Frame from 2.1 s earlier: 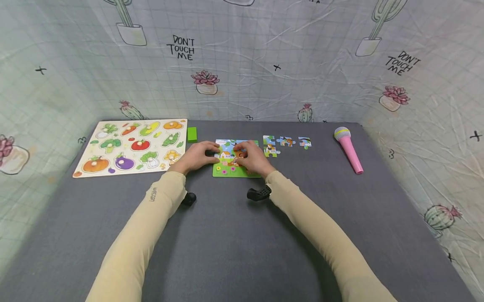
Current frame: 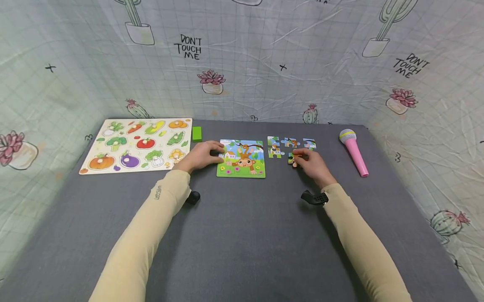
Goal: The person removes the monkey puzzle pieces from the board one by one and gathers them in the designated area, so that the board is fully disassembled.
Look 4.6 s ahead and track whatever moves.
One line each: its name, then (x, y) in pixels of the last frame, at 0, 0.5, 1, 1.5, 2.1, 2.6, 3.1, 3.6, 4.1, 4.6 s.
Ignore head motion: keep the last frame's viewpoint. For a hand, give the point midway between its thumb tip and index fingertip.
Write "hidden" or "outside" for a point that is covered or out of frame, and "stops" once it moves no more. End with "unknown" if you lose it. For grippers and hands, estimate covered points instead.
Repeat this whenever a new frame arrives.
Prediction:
right hand: (292, 155) (291, 153) (290, 157) (290, 157) (265, 150) (250, 153) (247, 157) stops

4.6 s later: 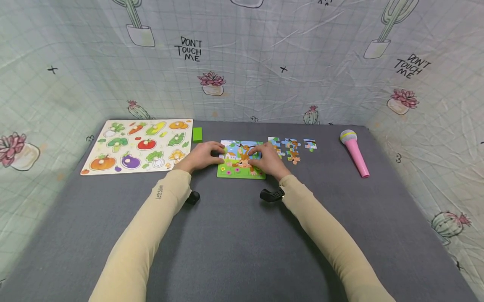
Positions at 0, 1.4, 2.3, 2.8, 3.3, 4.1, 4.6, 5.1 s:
blue and green edge jigsaw piece: (256, 155) (290, 157) (316, 158) stops
right hand: (247, 159) (283, 158) (310, 159) (309, 158) (311, 160) (312, 160) (295, 148) (236, 156)

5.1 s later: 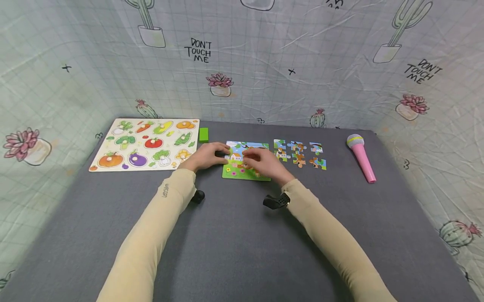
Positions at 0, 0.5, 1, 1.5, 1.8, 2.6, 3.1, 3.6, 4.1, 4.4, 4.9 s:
green flowered corner jigsaw piece: (231, 172) (231, 172) (230, 171) (231, 169) (231, 169) (231, 170) (233, 168) (240, 168) (274, 167) (285, 171) (281, 172)
right hand: (242, 157) (231, 165) (229, 169) (229, 168) (229, 169) (229, 167) (235, 166) (239, 164) (270, 165) (282, 170) (279, 171)

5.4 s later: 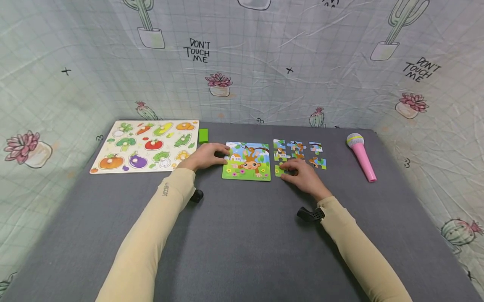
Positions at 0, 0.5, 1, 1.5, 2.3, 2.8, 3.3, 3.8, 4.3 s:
right hand: (279, 172) (279, 173) (271, 164) (247, 165) (245, 170) stops

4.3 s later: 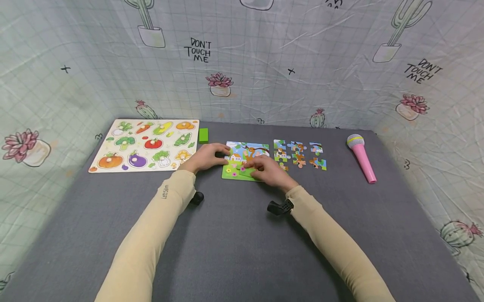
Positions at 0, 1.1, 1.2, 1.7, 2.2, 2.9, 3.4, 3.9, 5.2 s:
green and brown edge jigsaw piece: (247, 170) (254, 168) (255, 168) (264, 169) (297, 173) (298, 173) stops
right hand: (246, 171) (247, 165) (248, 165) (258, 166) (294, 171) (298, 172) (299, 174) (298, 175) (257, 169)

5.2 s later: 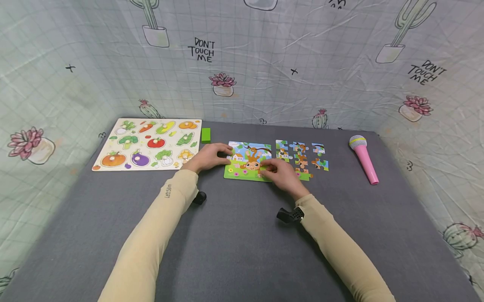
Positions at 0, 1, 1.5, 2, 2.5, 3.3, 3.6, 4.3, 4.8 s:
green flowered corner jigsaw piece: (264, 174) (264, 172) (264, 172) (264, 171) (263, 172) (262, 170) (260, 171) (266, 167) (279, 168)
right hand: (259, 169) (258, 173) (256, 173) (256, 173) (255, 173) (256, 170) (255, 170) (263, 162) (275, 165)

